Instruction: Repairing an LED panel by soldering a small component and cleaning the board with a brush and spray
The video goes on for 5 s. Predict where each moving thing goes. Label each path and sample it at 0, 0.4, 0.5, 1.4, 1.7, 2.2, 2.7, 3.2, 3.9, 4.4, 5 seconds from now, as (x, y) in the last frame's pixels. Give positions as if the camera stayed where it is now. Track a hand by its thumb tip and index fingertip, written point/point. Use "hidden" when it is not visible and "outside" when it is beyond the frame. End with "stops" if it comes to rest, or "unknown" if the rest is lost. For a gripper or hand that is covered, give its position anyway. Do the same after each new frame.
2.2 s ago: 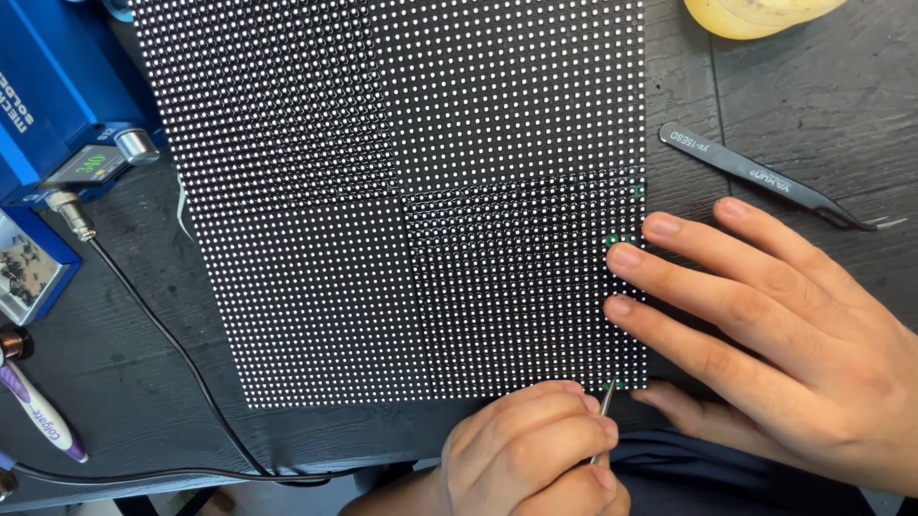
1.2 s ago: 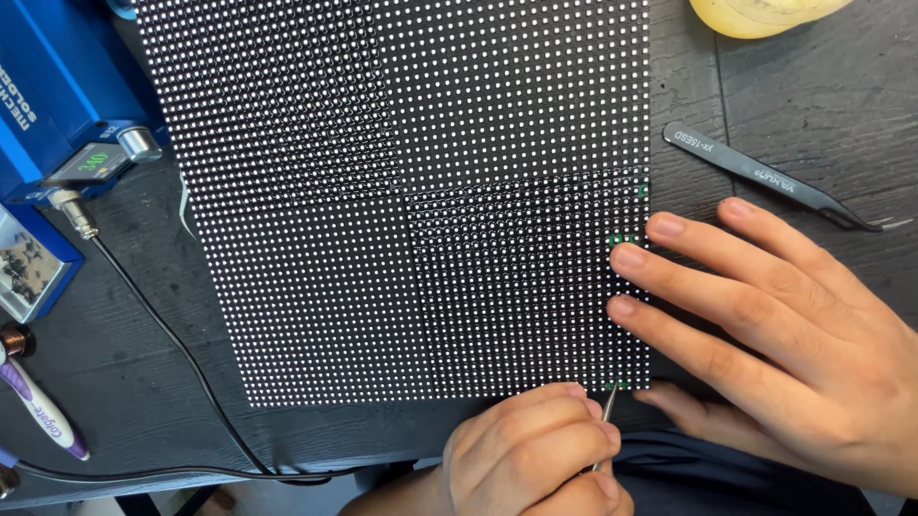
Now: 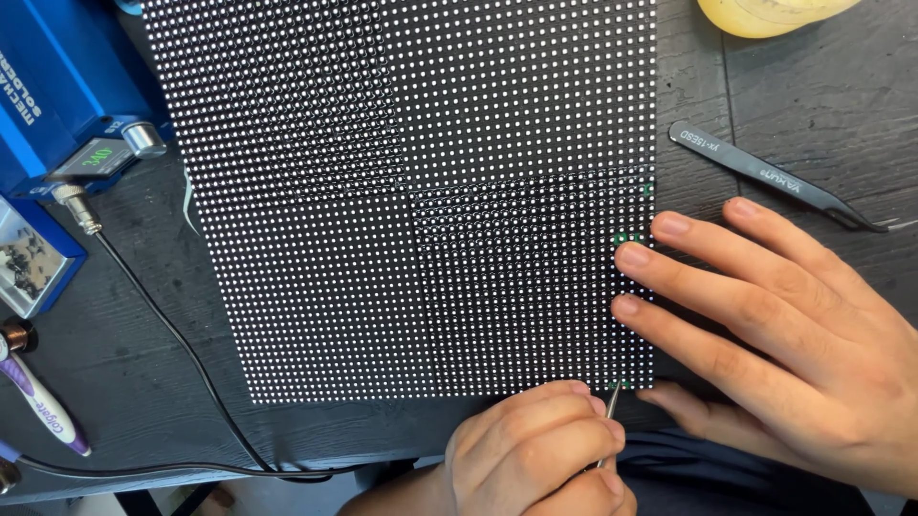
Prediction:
silver straight tweezers: (608, 423) (609, 424) (609, 425) (612, 424) (610, 422) (611, 424) (609, 424) (603, 422) (610, 495) (571, 430) (581, 419)
left hand: (610, 465)/(608, 470) (612, 466)/(613, 471) (614, 465)/(610, 470) (616, 468)/(616, 471) (614, 463)/(611, 472) (611, 465)/(610, 475) (614, 470)/(613, 473) (607, 473)/(610, 468) (582, 501)/(596, 500) (579, 439)/(584, 452) (586, 427)/(592, 431)

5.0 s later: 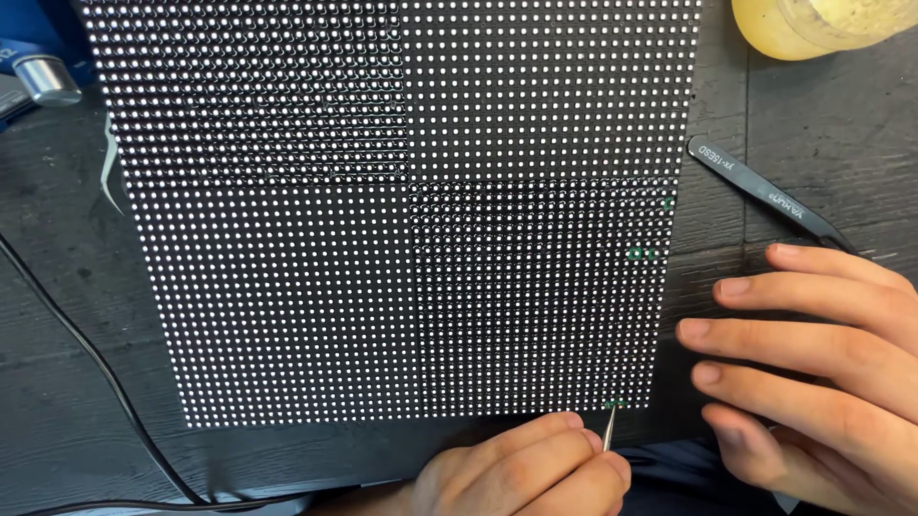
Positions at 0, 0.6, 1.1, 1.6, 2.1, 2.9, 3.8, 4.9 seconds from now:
silver straight tweezers: (605, 447) (609, 453) (608, 468) (608, 454) (624, 448) (631, 445) stops
left hand: (612, 457)/(620, 461) (614, 463)/(621, 472) (615, 504)/(620, 506) (609, 464)/(626, 464) (630, 467)/(646, 453) (637, 467)/(651, 460) outside/(656, 459) (652, 507)/(656, 463)
right hand: (718, 420)/(701, 378) (708, 434)/(691, 385) (674, 432)/(676, 416) (680, 390)/(678, 348) (675, 395)/(664, 335) (682, 396)/(671, 334) stops

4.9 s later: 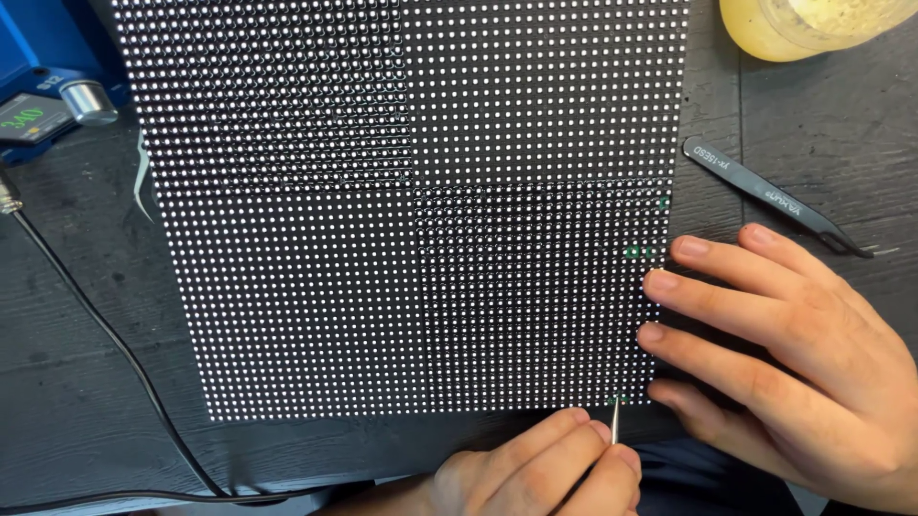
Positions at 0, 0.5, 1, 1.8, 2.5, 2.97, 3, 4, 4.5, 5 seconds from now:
silver straight tweezers: (615, 437) (617, 438) (615, 440) (611, 438) (613, 439) (652, 496) (654, 503) (602, 447) (604, 452) (606, 459)
left hand: (631, 493)/(637, 452) (634, 501)/(640, 450) (631, 482)/(638, 455) (622, 496)/(627, 452) (624, 509)/(630, 451) (623, 504)/(639, 505) (618, 511)/(638, 514) (613, 500)/(621, 465) (611, 502)/(622, 469) (610, 510)/(620, 473)

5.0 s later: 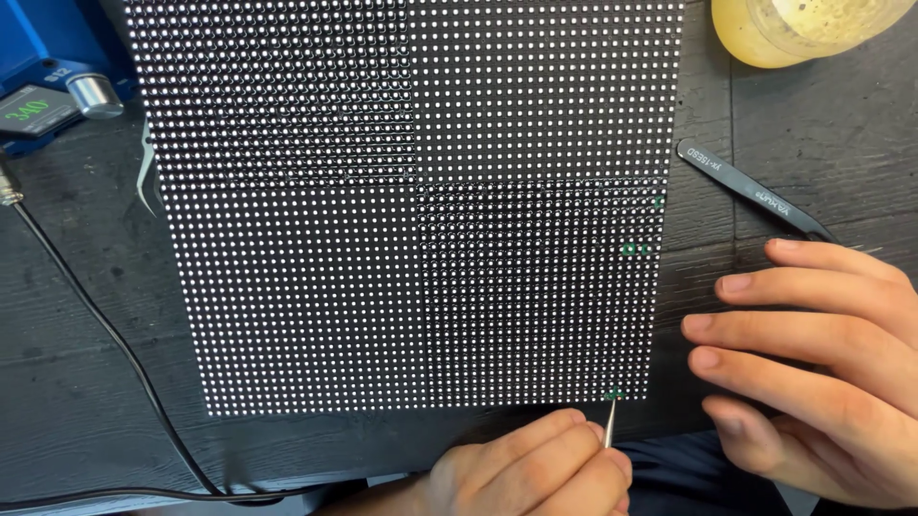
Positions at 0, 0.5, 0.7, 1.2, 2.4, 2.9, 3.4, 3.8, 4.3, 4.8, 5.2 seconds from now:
silver straight tweezers: (608, 440) (611, 433) (616, 438) (615, 435) (620, 464) (613, 463) (594, 441) (580, 424) (579, 416) stops
left hand: (613, 488)/(621, 455) (626, 507)/(623, 452) (626, 504)/(628, 455) (629, 509)/(633, 462) (623, 505)/(623, 496) (594, 494)/(605, 476) unknown
right hand: (716, 408)/(703, 361) (715, 410)/(698, 363) (713, 414)/(695, 365) (661, 411)/(679, 377) (678, 390)/(694, 370) (664, 405)/(664, 368) (599, 388)/(602, 364) (586, 397)/(601, 347) (591, 387)/(603, 343) stops

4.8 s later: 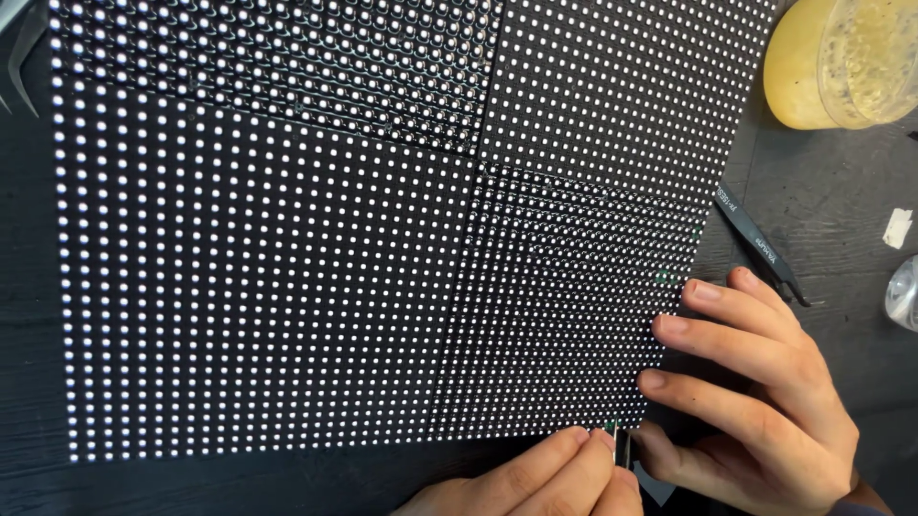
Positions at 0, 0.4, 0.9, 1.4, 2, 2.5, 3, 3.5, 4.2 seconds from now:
silver straight tweezers: (621, 460) (623, 459) (629, 461) (655, 472) (755, 512) (777, 498) stops
left hand: (627, 496)/(622, 471) (624, 490)/(622, 470) (629, 491)/(628, 472) (664, 502)/(671, 493) (755, 506)/outside (775, 484)/outside (783, 482)/outside (769, 475)/outside (783, 472)/(782, 507)

